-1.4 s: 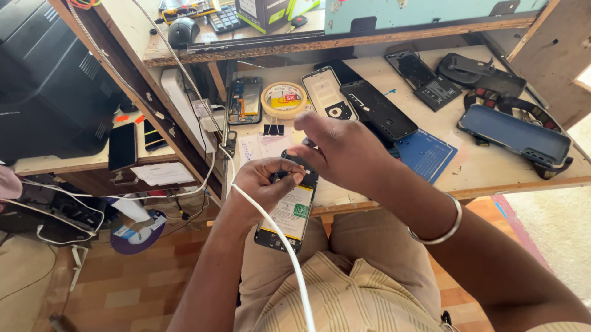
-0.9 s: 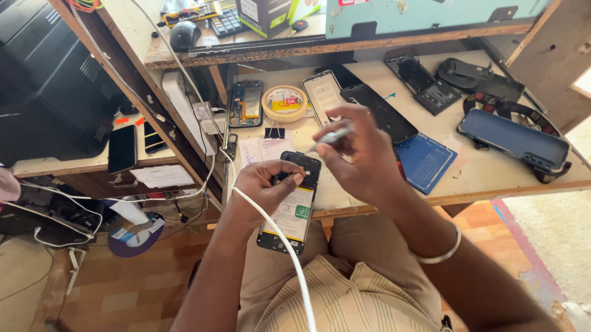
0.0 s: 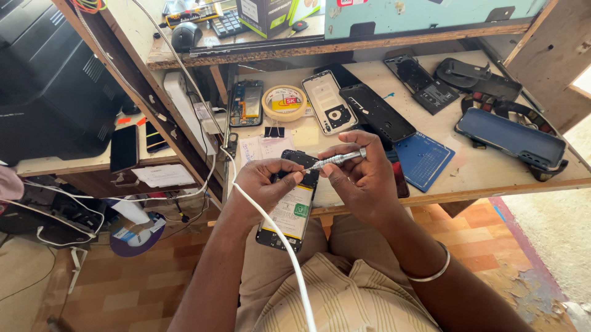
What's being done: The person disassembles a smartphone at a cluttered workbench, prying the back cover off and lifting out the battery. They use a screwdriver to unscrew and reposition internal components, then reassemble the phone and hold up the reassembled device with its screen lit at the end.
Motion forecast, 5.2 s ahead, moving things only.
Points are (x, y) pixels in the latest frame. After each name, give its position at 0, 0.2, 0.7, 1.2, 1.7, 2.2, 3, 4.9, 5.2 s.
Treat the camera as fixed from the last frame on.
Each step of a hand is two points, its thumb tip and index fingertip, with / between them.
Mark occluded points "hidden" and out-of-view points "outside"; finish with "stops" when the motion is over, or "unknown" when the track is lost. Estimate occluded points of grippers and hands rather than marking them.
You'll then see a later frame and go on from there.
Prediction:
opened smartphone with exposed battery: (288, 202) (289, 202) (287, 200) (287, 201) (289, 205) (289, 206) (287, 219) (286, 193) (286, 193)
silver precision screwdriver: (336, 160) (336, 157) (307, 143) (300, 144) (288, 147) (288, 147) (286, 160) (334, 178) (334, 178)
left hand: (300, 178)/(304, 173) (299, 178)/(299, 161) (302, 178)/(294, 148) (300, 178)/(289, 145) (300, 178)/(292, 144) (299, 182)/(296, 151) (297, 188)/(294, 159) (299, 205)/(293, 199) (297, 211)/(292, 203)
right hand: (329, 170)/(343, 139) (328, 166)/(346, 129) (303, 154)/(306, 107) (293, 151)/(293, 113) (281, 155)/(270, 126) (284, 154)/(277, 115) (280, 171)/(272, 129) unknown

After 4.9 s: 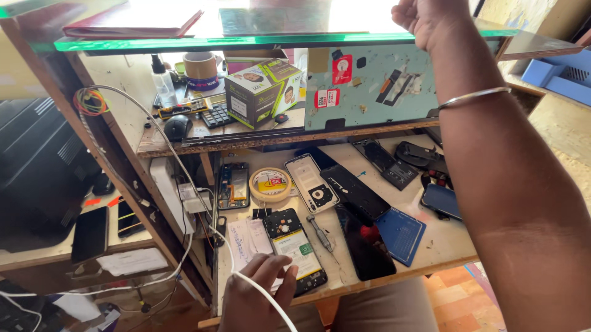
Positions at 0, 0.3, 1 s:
black smartphone with glossy screen: hidden (407, 22) (301, 290)
left hand: (294, 266)/(287, 261) (292, 273)/(286, 265) (277, 294)/(287, 278)

